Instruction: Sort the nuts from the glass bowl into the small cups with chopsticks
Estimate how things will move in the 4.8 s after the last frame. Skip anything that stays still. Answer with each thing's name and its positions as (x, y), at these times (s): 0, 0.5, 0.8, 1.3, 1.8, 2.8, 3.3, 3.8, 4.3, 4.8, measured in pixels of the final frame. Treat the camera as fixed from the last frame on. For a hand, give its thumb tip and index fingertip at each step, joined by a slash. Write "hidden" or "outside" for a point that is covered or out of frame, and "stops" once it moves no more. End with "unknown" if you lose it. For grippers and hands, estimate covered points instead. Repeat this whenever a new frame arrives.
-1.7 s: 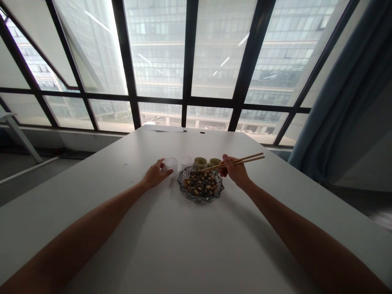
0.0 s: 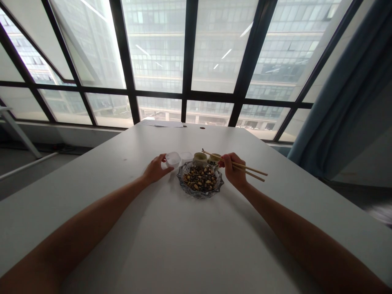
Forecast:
pair of wooden chopsticks: (235, 165) (232, 161) (238, 156) (231, 159) (232, 160) (227, 160) (228, 165) (222, 164) (225, 164) (225, 167)
right hand: (224, 154)/(222, 161) (223, 152)/(219, 161) (226, 147)/(224, 161) (219, 151)/(219, 163) (220, 152)/(220, 164) (210, 156)/(213, 167) (213, 156)/(223, 170) (203, 164)/(211, 172) (213, 154)/(215, 169) (210, 158)/(216, 172)

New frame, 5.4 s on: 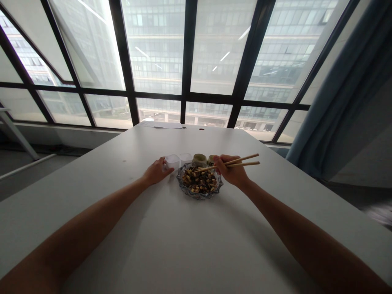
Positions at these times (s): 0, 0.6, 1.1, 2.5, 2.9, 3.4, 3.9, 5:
pair of wooden chopsticks: (226, 164) (224, 167) (224, 166) (231, 164) (238, 175) (241, 177) (239, 177) (224, 163)
left hand: (173, 169)/(167, 161) (173, 169)/(167, 161) (172, 169)/(167, 160) (171, 167)/(163, 154) (175, 161)/(167, 148) (188, 159)/(183, 146) (189, 162)/(192, 144) (188, 161)/(193, 143)
right hand: (213, 156)/(216, 169) (209, 160)/(213, 173) (211, 159)/(214, 171) (226, 151)/(224, 163) (232, 160)/(229, 172) (241, 162)/(233, 172) (237, 166)/(228, 174) (223, 148)/(219, 162)

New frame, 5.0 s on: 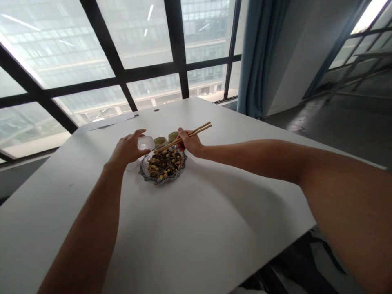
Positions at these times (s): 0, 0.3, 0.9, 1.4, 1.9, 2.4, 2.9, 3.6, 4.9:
pair of wooden chopsticks: (181, 138) (178, 138) (191, 135) (171, 137) (184, 126) (181, 130) (181, 128) (181, 131) (180, 127)
left hand: (149, 151)/(145, 131) (148, 150)/(144, 131) (148, 152)/(149, 133) (150, 153)/(146, 134) (151, 152)/(145, 139) (146, 150)/(139, 142) (146, 152)/(146, 135) (141, 149)/(134, 143) (138, 166)/(130, 152)
right hand: (174, 124)/(176, 140) (173, 125)/(176, 139) (185, 121)/(183, 136) (156, 134)/(163, 143) (169, 121)/(176, 134) (165, 129)/(174, 139) (166, 128)/(176, 138) (166, 132)/(177, 141) (165, 123)/(174, 134)

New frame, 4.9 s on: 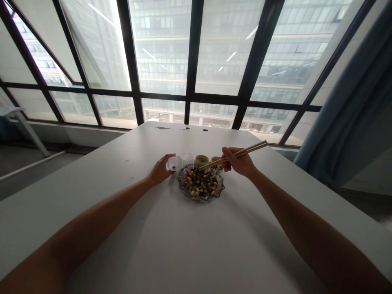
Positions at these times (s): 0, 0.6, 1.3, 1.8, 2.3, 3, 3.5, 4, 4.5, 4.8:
pair of wooden chopsticks: (233, 156) (233, 157) (235, 156) (236, 155) (234, 157) (231, 160) (233, 159) (225, 163) (221, 168) (228, 164)
left hand: (176, 170)/(176, 156) (177, 164)/(168, 151) (207, 164)/(204, 151) (204, 164)/(205, 148) (204, 164)/(209, 151) (200, 156)/(197, 148) (176, 163)/(166, 151) (177, 168)/(170, 158) stops
right hand: (222, 147)/(222, 159) (222, 148)/(222, 161) (221, 150)/(224, 161) (223, 147)/(225, 160) (216, 156)/(222, 164) (214, 159)/(220, 167) (219, 153)/(221, 161) (211, 157)/(215, 167) (206, 165)/(212, 174) (214, 156)/(215, 167)

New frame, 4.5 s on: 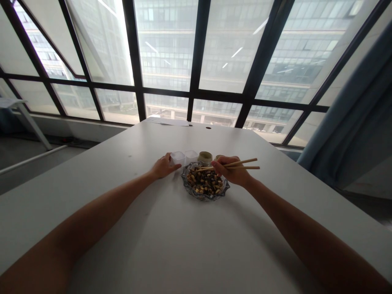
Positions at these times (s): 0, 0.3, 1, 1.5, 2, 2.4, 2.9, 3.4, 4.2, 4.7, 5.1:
pair of wooden chopsticks: (227, 167) (234, 162) (231, 161) (230, 161) (245, 152) (263, 145) (262, 144) (258, 147) (254, 150) (237, 159) (240, 156)
left hand: (181, 165)/(174, 157) (181, 165)/(174, 157) (181, 165)/(174, 158) (181, 165)/(174, 158) (177, 164)/(172, 151) (197, 156)/(189, 142) (224, 170)/(223, 150) (225, 167)/(225, 150) (185, 153)/(181, 145) (182, 162)/(174, 147) (183, 163)/(175, 149)
right hand: (212, 164)/(217, 173) (220, 154)/(220, 166) (217, 155)/(219, 165) (218, 153)/(219, 164) (242, 137)/(236, 151) (253, 131)/(247, 146) (249, 133)/(249, 147) (243, 138)/(244, 151) (238, 139)/(236, 155) (223, 157)/(227, 167) (226, 149)/(228, 161)

